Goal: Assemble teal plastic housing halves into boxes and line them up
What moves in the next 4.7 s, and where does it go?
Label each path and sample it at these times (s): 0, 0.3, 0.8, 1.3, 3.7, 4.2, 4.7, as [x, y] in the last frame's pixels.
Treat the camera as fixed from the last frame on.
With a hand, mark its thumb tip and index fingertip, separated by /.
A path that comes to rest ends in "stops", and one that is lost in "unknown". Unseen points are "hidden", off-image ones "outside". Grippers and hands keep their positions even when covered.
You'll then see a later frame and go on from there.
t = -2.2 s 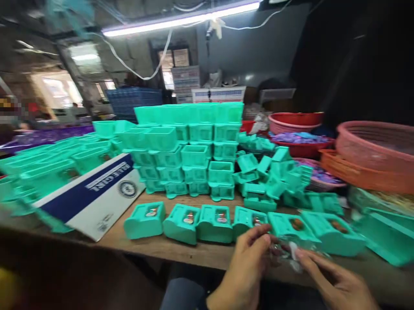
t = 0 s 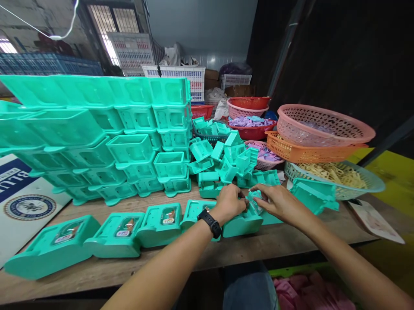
teal plastic box with sticker: [245, 222] [244, 223] [241, 225] [242, 224] hidden hidden [247, 213]
left hand: [246, 203]/[246, 206] [243, 203]/[242, 205] [256, 228]/[252, 195] [255, 231]/[252, 193] unknown

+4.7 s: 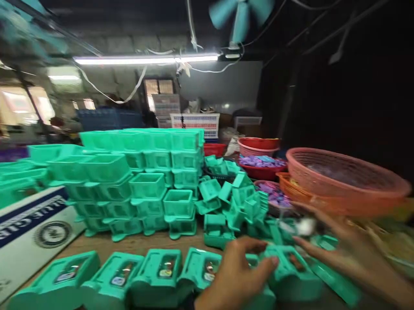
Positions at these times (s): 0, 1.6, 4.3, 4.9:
teal plastic box with sticker: [58, 280] [58, 280] [73, 282] [77, 265]
teal plastic box with sticker: [113, 280] [113, 280] [113, 280] [95, 302]
teal plastic box with sticker: [291, 271] [309, 283] hidden [294, 262]
clear plastic sticker sheet: hidden [319, 257] hidden [121, 262]
left hand: [274, 258]/[265, 245] [307, 296]/[292, 261] [56, 270]/[65, 250] [65, 272]/[73, 270]

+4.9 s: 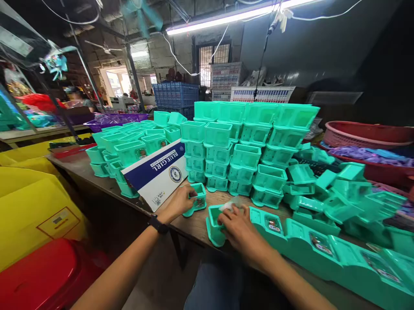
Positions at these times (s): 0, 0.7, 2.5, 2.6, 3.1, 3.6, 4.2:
teal plastic box with sticker: [220, 224] [224, 225] [221, 202] [221, 201] [226, 208] stops
teal plastic box with sticker: [268, 229] hidden [230, 219] [229, 216] [233, 217] stops
teal plastic box with sticker: [314, 250] [314, 250] [314, 250] [314, 250] [314, 250] [283, 242] [298, 237]
teal plastic box with sticker: [369, 276] [369, 276] [354, 308] [324, 299] [343, 273] [351, 278] [351, 278]
teal plastic box with sticker: [401, 271] [401, 271] [401, 271] [401, 271] [401, 271] outside [346, 244]
clear plastic sticker sheet: [229, 207] hidden [386, 277] [359, 277] [386, 267] outside hidden
left hand: [195, 199]/[198, 200] [213, 210]/[210, 204] [211, 207]/[211, 208] [209, 207]/[210, 207] [237, 199]/[232, 197] [299, 248]/[306, 232] [280, 239]/[289, 246]

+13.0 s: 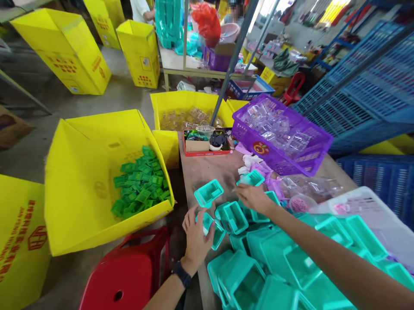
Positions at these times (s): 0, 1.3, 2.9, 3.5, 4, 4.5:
teal plastic box with sticker: [212, 229] [227, 223] hidden hidden hidden hidden
teal plastic box with sticker: [209, 193] [209, 193] [259, 192] [267, 198] [274, 204] [279, 209]
teal plastic box with sticker: [251, 180] [251, 178] [281, 204] [283, 199] [285, 196] [293, 201]
left hand: [211, 222]/[210, 210] [227, 221]/[233, 205] [257, 204]/[252, 190] [279, 212]/[267, 196] [275, 225]/[267, 200] [273, 218]/[268, 194]
right hand: [238, 199]/[235, 194] [251, 186]/[253, 183] [277, 189]/[285, 197] unknown

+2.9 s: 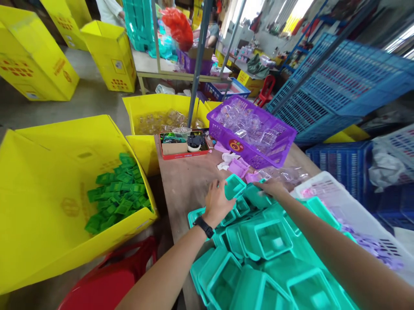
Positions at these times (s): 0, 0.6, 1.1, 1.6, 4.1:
teal plastic box with sticker: [233, 187] [241, 192] [247, 197] [251, 200] hidden
teal plastic box with sticker: [257, 195] [258, 191] [259, 188] [265, 191] hidden
left hand: [233, 199]/[228, 186] [253, 204]/[242, 190] [251, 216]/[243, 194] [249, 210]/[243, 188] unknown

